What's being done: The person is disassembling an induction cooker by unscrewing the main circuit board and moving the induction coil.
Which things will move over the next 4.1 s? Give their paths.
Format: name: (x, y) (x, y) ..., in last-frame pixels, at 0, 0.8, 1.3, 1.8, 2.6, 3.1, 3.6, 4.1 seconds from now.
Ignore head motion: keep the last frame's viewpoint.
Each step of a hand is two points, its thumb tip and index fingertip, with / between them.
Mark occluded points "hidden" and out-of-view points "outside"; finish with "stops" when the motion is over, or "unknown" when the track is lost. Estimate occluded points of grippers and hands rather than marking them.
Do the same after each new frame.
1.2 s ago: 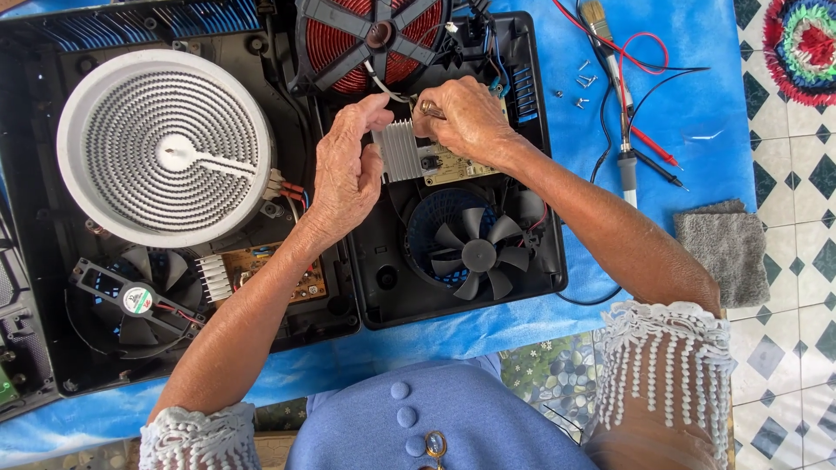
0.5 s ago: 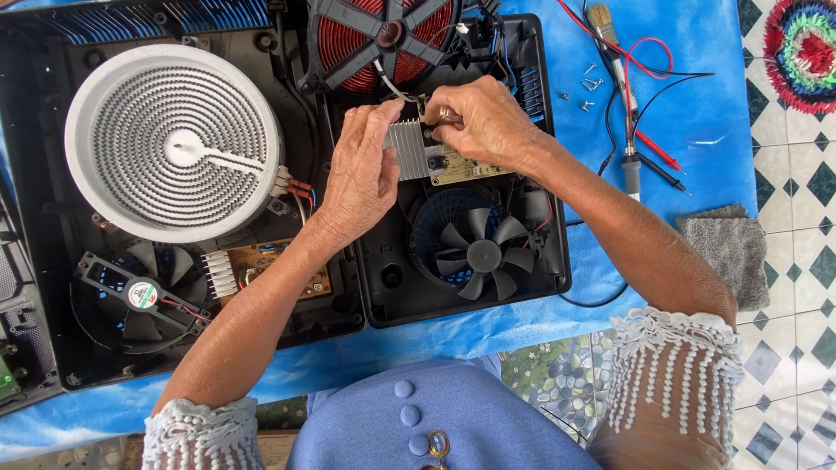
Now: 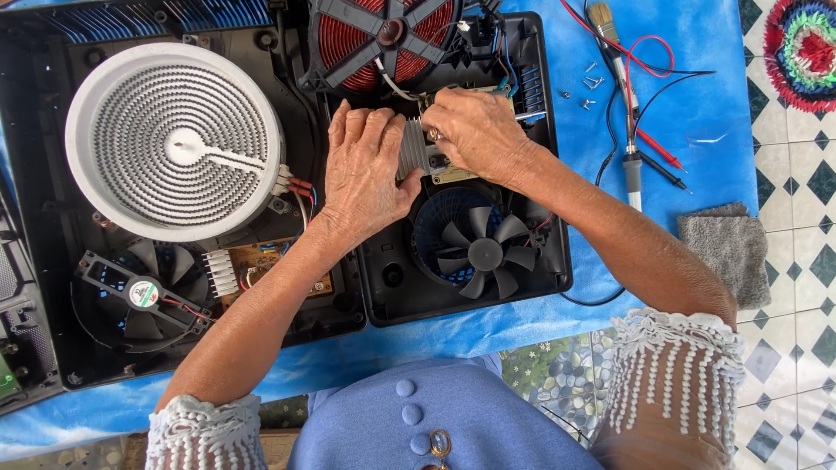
thin white cable tie: (525, 116) (523, 113) (643, 102) (656, 127) (654, 244) (643, 242) (633, 240) (623, 238)
red and black fan wire: (546, 219) (546, 219) (546, 219) (546, 219) (615, 196) (638, 201) (659, 191) (603, 191)
left hand: (418, 172)/(400, 117) (421, 177)/(409, 114) (422, 172)/(409, 114) (420, 174)/(409, 113) (423, 168)/(423, 111) (421, 170)/(424, 117) stops
right hand: (444, 137)/(436, 127) (436, 128)/(437, 120) (535, 69)/(537, 74) (578, 90)/(582, 89) (554, 208)/(552, 205) (555, 223)/(559, 224) (563, 221)/(560, 207) (537, 243)/(525, 223)

